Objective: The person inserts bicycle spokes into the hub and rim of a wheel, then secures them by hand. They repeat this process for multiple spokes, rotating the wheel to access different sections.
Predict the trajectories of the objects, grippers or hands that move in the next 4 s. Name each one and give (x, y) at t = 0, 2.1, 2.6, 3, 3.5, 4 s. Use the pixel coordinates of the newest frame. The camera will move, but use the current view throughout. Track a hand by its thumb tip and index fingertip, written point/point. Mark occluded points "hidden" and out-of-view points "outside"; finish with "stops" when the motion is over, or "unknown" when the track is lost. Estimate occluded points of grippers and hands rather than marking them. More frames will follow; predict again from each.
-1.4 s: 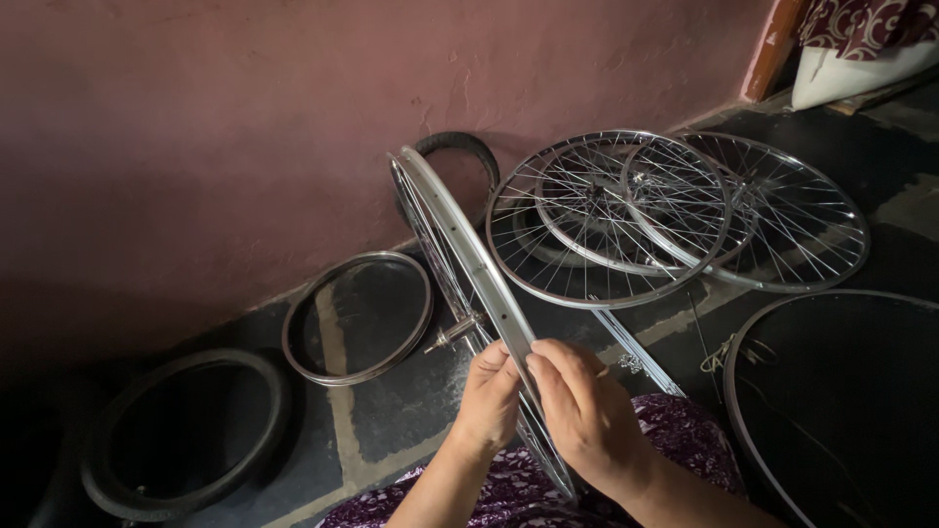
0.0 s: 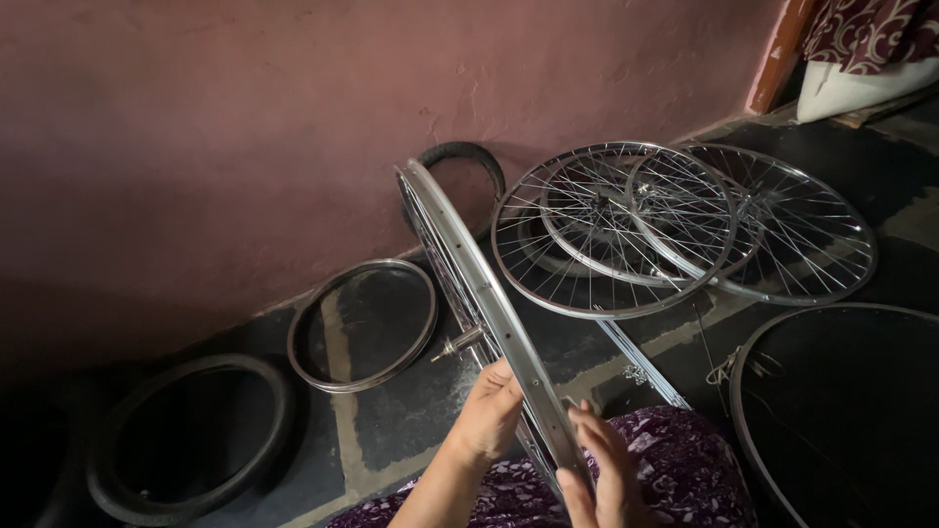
partly laced silver bicycle wheel: (484, 330) (488, 329) (489, 329) (486, 330) (488, 330) (430, 322)
left hand: (528, 376)/(539, 378) (527, 385)/(533, 374) (523, 381)/(532, 377) (519, 378)/(532, 383) (509, 362)/(526, 357) (373, 426)/(373, 360)

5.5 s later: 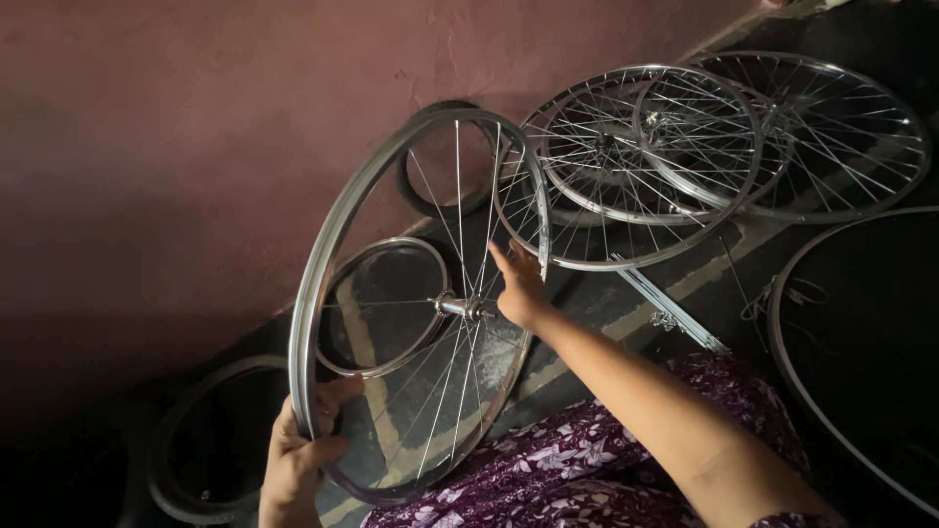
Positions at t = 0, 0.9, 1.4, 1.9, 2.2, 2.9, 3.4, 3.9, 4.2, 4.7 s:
partly laced silver bicycle wheel: (428, 304) (424, 303) (406, 298) (401, 298) (414, 306) (469, 247) (414, 250) (395, 246) stops
thin metal spoke: hidden hidden hidden hidden hidden (776, 275) (505, 367) (475, 321) stops
left hand: (337, 447)/(326, 411) (330, 453)/(331, 406) (293, 435)/(286, 397) (290, 409)/(297, 381) (318, 320)/(295, 266) (473, 165)/(433, 152) (380, 139)/(351, 150) (340, 145)/(316, 160) stops
right hand: (511, 288)/(489, 235) (503, 324)/(483, 273) (688, 329)/(680, 297) (707, 355)/(693, 343) (707, 348)/(702, 338) (825, 362)/(812, 345) (579, 440)/(566, 414) (527, 389)/(510, 361) (520, 386)/(505, 359) (529, 387)/(516, 362)

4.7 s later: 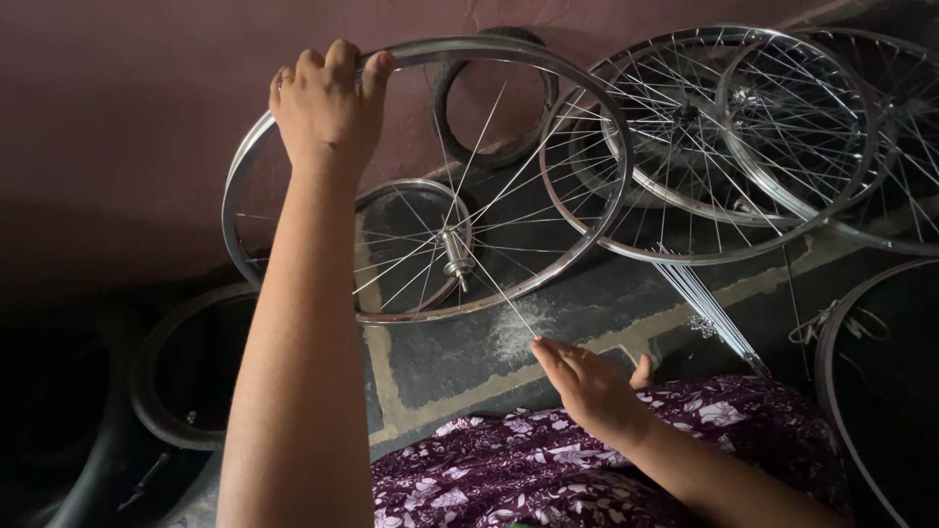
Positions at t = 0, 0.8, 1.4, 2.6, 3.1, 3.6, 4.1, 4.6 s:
partly laced silver bicycle wheel: (430, 194) (427, 195) (431, 195) (474, 233) (505, 267) (475, 260) (470, 256) (460, 252)
thin metal spoke: (502, 293) (497, 295) (500, 295) hidden hidden (552, 278) (547, 279) (558, 323)
left hand: (386, 55)/(349, 71) (380, 58)/(342, 75) (388, 58)/(347, 73) (454, 113)/(423, 128) (478, 129)/(463, 125) (414, 164)/(383, 48) (400, 170)/(393, 98) (371, 171)/(368, 101)
right hand: (549, 373)/(539, 344) (546, 371)/(537, 348) (546, 374)/(538, 347) (671, 392)/(664, 368) (656, 343)/(651, 331) (519, 328)/(518, 286) (560, 283)/(557, 272) (550, 326)/(547, 316)

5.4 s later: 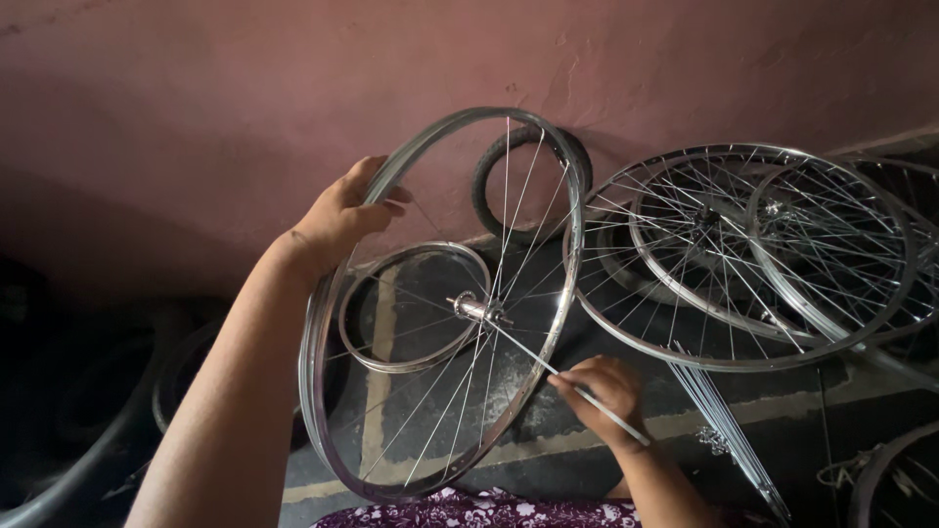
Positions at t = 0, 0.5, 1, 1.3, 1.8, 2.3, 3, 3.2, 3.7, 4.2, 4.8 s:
partly laced silver bicycle wheel: (446, 305) (448, 305) (447, 303) (453, 303) (447, 329) (433, 333) (431, 342) (431, 344) (443, 355) (441, 354) (458, 345)
thin metal spoke: (566, 381) (577, 357) (585, 349) (584, 347) (576, 399) (461, 409) hidden hidden hidden hidden hidden
left hand: (382, 219)/(398, 163) (384, 216)/(399, 165) (385, 218)/(401, 164) (394, 220)/(404, 166) (387, 276)/(403, 205) (370, 282)/(376, 220) (369, 296)/(380, 227) (363, 302)/(359, 229) (376, 333)/(388, 237) (364, 341)/(373, 258) (373, 480)/(340, 403)
right hand: (555, 379)/(568, 379) (568, 357)/(568, 356) (580, 352)/(581, 350) (583, 351)/(583, 346) (572, 398)/(572, 396) (472, 445)/(463, 434) (439, 317)/(418, 284) (436, 327)/(414, 285) (443, 298)/(463, 309) (449, 296)/(448, 289) (443, 334)/(440, 324)

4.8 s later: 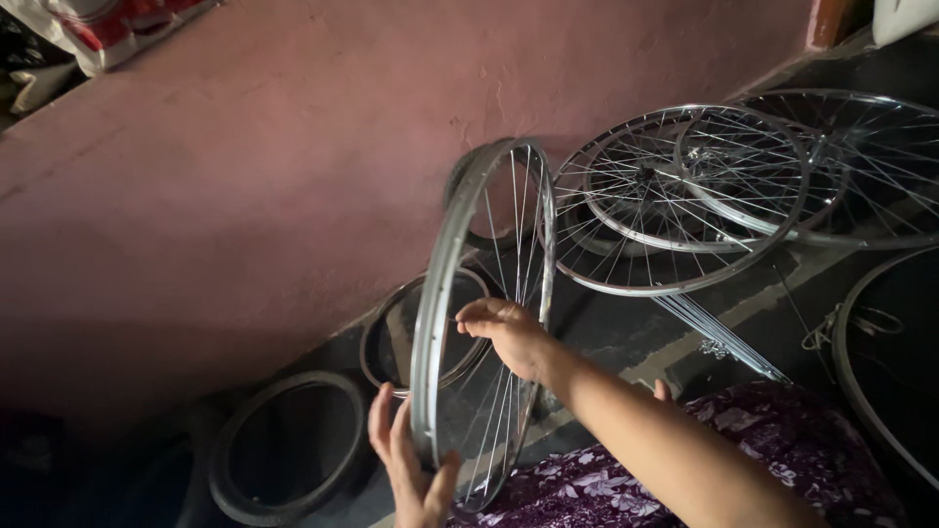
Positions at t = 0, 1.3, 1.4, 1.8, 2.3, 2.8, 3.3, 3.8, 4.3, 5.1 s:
partly laced silver bicycle wheel: (484, 326) (468, 286) (467, 284) (464, 285) (486, 315) (501, 329) (524, 331) (517, 338) stops
small metal spoke nipple: hidden hidden hidden hidden hidden hidden hidden hidden (679, 449) (605, 394)
left hand: (452, 454)/(408, 393) (413, 314)/(415, 290) (412, 309)/(418, 287) (414, 310)/(422, 293) (480, 339)/(486, 312) (573, 358)/(553, 343) (595, 402)/(602, 395) (594, 412)/(602, 421) (596, 406)/(603, 406) (595, 403)/(604, 394)
right hand: (468, 326)/(463, 319) (691, 325)/(699, 333) (691, 327)/(696, 337) (689, 331)/(692, 333) (635, 372)/(631, 372) (596, 452)/(591, 444) (628, 476)/(621, 466) (623, 491)/(613, 479) (706, 472)/(689, 454) (616, 415)/(613, 395)

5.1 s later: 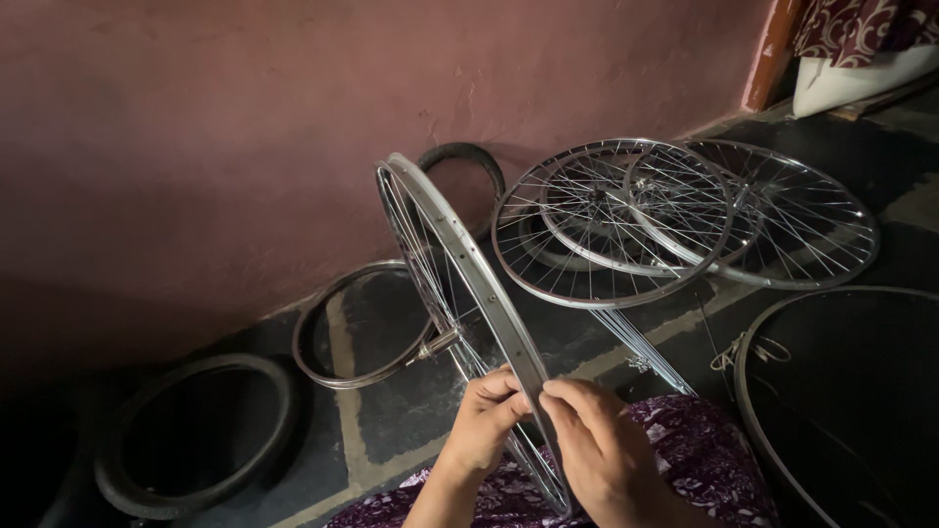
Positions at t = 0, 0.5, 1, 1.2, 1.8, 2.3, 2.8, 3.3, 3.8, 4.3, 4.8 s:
partly laced silver bicycle wheel: (467, 331) (468, 333) (466, 332) (463, 334) (462, 334) (461, 334) (460, 333) (459, 333) (461, 332) (468, 328) (455, 306)
left hand: (530, 399)/(539, 392) (534, 395)/(544, 389) (533, 406)/(543, 395) (533, 400)/(543, 399) (525, 400)/(539, 406) (519, 410)/(529, 395) (522, 413)/(529, 403) (521, 405)/(532, 404) (519, 399)/(532, 394) (530, 395)/(539, 390) (446, 325)/(439, 294)
right hand: (549, 410)/(549, 390) (547, 415)/(550, 397) (550, 428)/(548, 406) (557, 431)/(549, 407) (572, 428)/(585, 394) (555, 451)/(575, 421) (558, 459)/(566, 428) (556, 463)/(567, 427) (530, 470)/(558, 421) (534, 470)/(561, 417) (553, 404)/(566, 348)

